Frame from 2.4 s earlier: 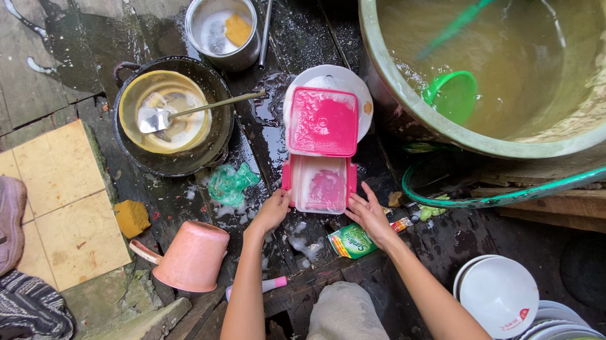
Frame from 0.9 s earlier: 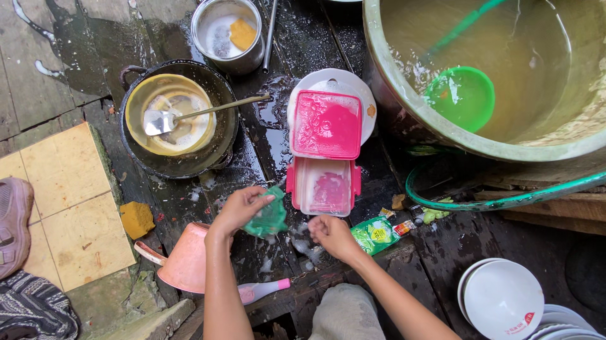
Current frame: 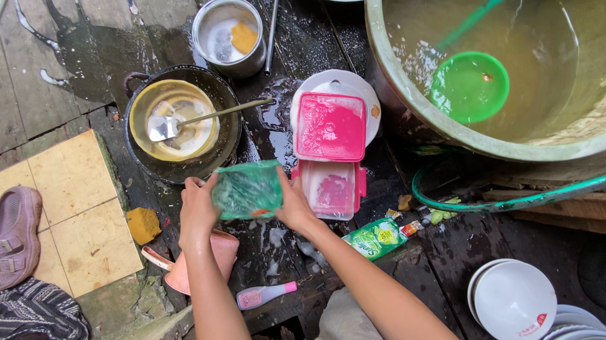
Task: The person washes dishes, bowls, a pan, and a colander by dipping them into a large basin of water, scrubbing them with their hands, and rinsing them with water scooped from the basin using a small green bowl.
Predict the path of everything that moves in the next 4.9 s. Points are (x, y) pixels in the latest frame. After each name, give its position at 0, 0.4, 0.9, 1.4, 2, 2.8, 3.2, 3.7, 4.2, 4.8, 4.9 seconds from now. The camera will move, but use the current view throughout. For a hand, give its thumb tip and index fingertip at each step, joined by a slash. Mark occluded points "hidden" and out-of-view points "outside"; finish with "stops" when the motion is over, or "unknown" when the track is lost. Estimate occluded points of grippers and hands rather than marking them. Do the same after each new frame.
green plastic scoop bowl: (469, 88) (469, 88) (478, 63) (494, 49) outside outside (468, 70) outside outside outside outside
green mesh scrubbing cloth: (247, 191) (249, 170) (256, 166) stops
pink square lid: (330, 127) (330, 127) (330, 127) (330, 127) (341, 124) (324, 113) (354, 98) (307, 95) (337, 108) (325, 57) (358, 7)
left hand: (212, 212)/(216, 176) (234, 187)/(232, 171) (291, 142)/(285, 144) (316, 140)/(309, 142) (358, 82)/(352, 81) (350, 137)/(364, 109) (346, 108)/(347, 101) (351, 80)/(350, 76) (343, 90)/(343, 85) (301, 44)/(300, 47) (319, 2)/(314, 0)
right hand: (280, 213)/(281, 168) (285, 197)/(286, 194) (510, 38)/(535, 36) (512, 67)/(521, 59) (426, 1)/outside outside (466, 88)/(503, 70) (421, 1)/outside (363, 1)/outside (486, 6)/outside (502, 30)/(530, 13)

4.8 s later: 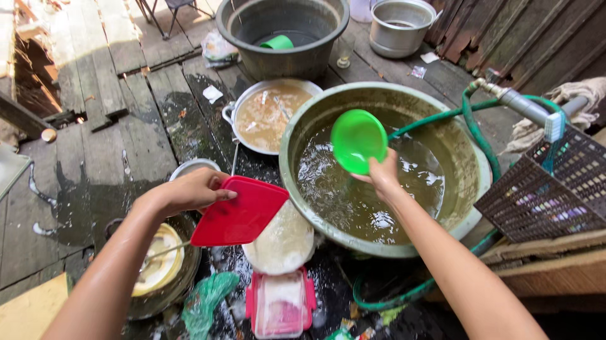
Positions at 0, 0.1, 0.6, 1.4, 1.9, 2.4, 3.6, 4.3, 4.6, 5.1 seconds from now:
green plastic scoop bowl: (359, 142) (386, 151) (412, 163) (311, 150) (269, 173) (280, 179) (295, 165) (418, 100) (370, 170) (376, 206)
pink square lid: (241, 212) (244, 191) (352, 193) (344, 202) (344, 202) (344, 202) (344, 202) (344, 202) (344, 202) hidden
white plate: (279, 241) (279, 241) (279, 241) (289, 234) (282, 236) (285, 231) (277, 238) (334, 187) (352, 207) (369, 208)
left hand: (238, 199)/(240, 199) (242, 178)/(242, 175) (372, 215)/(372, 192) (304, 268)/(309, 253) (303, 267)/(302, 253) (293, 242)/(296, 235) (283, 210)/(272, 211) (333, 174)/(317, 170) (388, 214)/(387, 211) (351, 202)/(349, 201)
right hand: (368, 156)/(369, 144) (390, 166)/(404, 154) (419, 179)/(434, 154) (318, 171)/(312, 162) (284, 186)/(279, 176) (298, 185)/(296, 172) (327, 182)/(326, 141) (422, 132)/(442, 104) (386, 175)/(392, 159) (384, 201)/(384, 183)

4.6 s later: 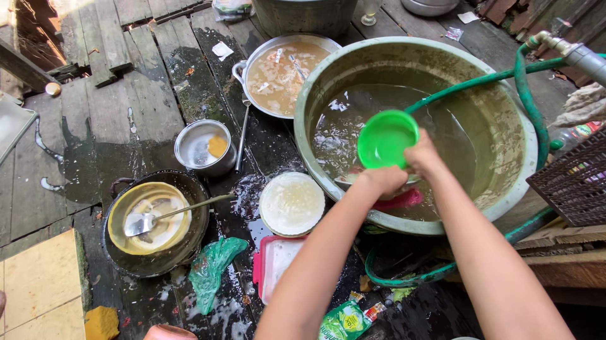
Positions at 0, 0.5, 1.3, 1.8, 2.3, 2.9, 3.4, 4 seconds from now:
green plastic scoop bowl: (387, 142) (388, 182) (315, 124) (290, 135) (431, 64) (381, 166) (396, 142) (311, 121)
white plate: (365, 179) (385, 180) (385, 180) (385, 180) (385, 180) hidden hidden hidden
white scalloped bowl: (292, 203) (292, 203) (291, 203) (294, 207) (384, 151) (387, 185) hidden hidden
pale green dish: hidden hidden (292, 194) (292, 194) (292, 194) (292, 194) (294, 202) (308, 211)
left hand: (402, 191)/(400, 187) (364, 174)/(361, 173) (315, 218)/(315, 217) (302, 199)/(299, 199) (382, 145)/(384, 133) (371, 172)/(370, 171) (308, 232)/(310, 218) (323, 206)/(313, 204)
right hand: (404, 149)/(413, 132) (398, 177)/(399, 158) (329, 145)/(327, 130) (313, 144)/(316, 126) (432, 92)/(441, 70) (397, 171)/(407, 154) (411, 151)/(403, 139) (321, 143)/(314, 128)

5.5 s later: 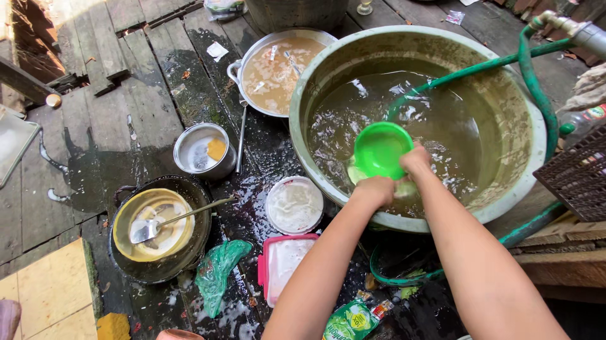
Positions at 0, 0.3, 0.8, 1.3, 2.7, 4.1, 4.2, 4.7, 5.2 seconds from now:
green plastic scoop bowl: (383, 151) (383, 159) (382, 130) (317, 115) (461, 58) (358, 117) (348, 118) (305, 119) (270, 137)
white bowl with floral pattern: (294, 205) (294, 205) (291, 200) (291, 196) (333, 157) hidden hidden hidden hidden
white scalloped bowl: hidden hidden hidden (277, 211) (277, 211) (294, 202) (292, 199) (302, 207) (289, 213)
left hand: (387, 200)/(388, 193) (334, 156)/(333, 153) (312, 226)/(306, 219) (308, 221)/(307, 217) (321, 133)/(330, 139) (314, 216)/(311, 208) (312, 215)/(311, 212) (312, 206)/(313, 201) (294, 208)/(299, 208)
right hand: (399, 154)/(405, 142) (404, 158)/(411, 142) (399, 140)/(391, 138) (333, 135)/(324, 130) (463, 90)/(495, 72) (374, 133)/(365, 128) (367, 132)/(354, 129) (324, 139)/(319, 125) (299, 146)/(298, 126)

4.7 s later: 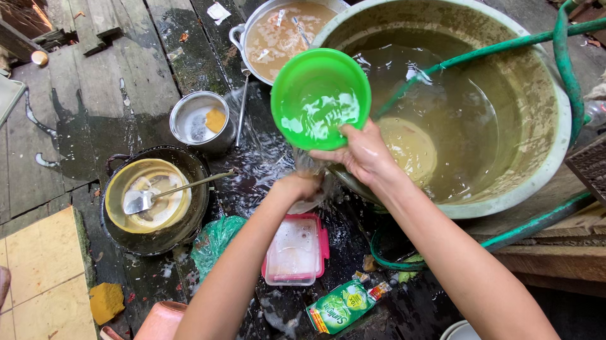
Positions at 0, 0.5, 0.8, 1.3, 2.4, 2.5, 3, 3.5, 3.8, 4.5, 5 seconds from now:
green plastic scoop bowl: (320, 99) (282, 116) (363, 62) (442, 64) (368, 89) (347, 85) (302, 105) (314, 85) (431, 50) (376, 129) (393, 122)
white scalloped bowl: (307, 192) (295, 198) (295, 200) (411, 160) hidden hidden hidden hidden hidden hidden hidden
clear plastic insert tray: (292, 251) (292, 251) (292, 251) (292, 251) (295, 233) (299, 226) (292, 180) (285, 198) (355, 149) (427, 167) (427, 167)
pink lunch box container: (294, 246) (294, 246) (294, 246) (294, 246) (294, 246) (294, 246) (294, 246) (294, 246) (294, 246) (294, 246) (290, 228)
left hand: (316, 191)/(317, 186) (300, 193)/(305, 193) (273, 194)/(289, 187) (395, 155)/(398, 153) (309, 255)/(311, 248) (312, 239)/(315, 231) (292, 180)/(296, 170) (300, 202)/(288, 174) (360, 176)/(360, 128) (342, 204)/(344, 174) (289, 266)/(300, 248)
right hand: (339, 122)/(334, 106) (312, 128)/(312, 106) (389, 87)/(395, 68) (451, 82)/(469, 69) (388, 113)/(377, 102) (367, 110)/(357, 100) (328, 129)/(324, 97) (338, 112)/(345, 77) (432, 79)/(446, 48) (403, 136)/(397, 110) (409, 132)/(400, 120)

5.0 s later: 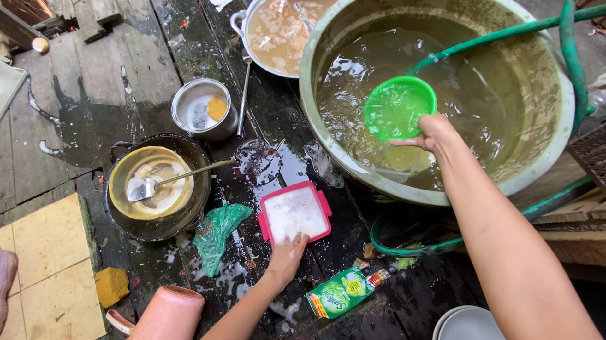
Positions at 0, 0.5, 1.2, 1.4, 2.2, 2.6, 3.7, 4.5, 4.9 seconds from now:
green plastic scoop bowl: (400, 110) (350, 76) (266, 116) (312, 97) (367, 103) (330, 104) (460, 77) stops
pink lunch box container: (294, 215) (306, 194) (305, 196) (309, 190) (283, 208) (303, 195) (336, 110) (414, 114) (410, 130)
left hand: (293, 253)/(303, 236) (305, 174)/(305, 175) (312, 180)/(314, 164) (307, 184)/(315, 155) (311, 234)/(321, 198) (335, 211)/(348, 186) (294, 87)/(308, 87) (383, 125)/(370, 104) (381, 132)/(365, 113)
right hand: (416, 119)/(407, 107) (370, 103)/(358, 96) (299, 132)/(302, 102) (345, 117)/(352, 92) (382, 139)/(376, 119) (335, 145)/(334, 129) (414, 143)/(453, 65) (426, 131)/(454, 121) (454, 104)/(444, 111)

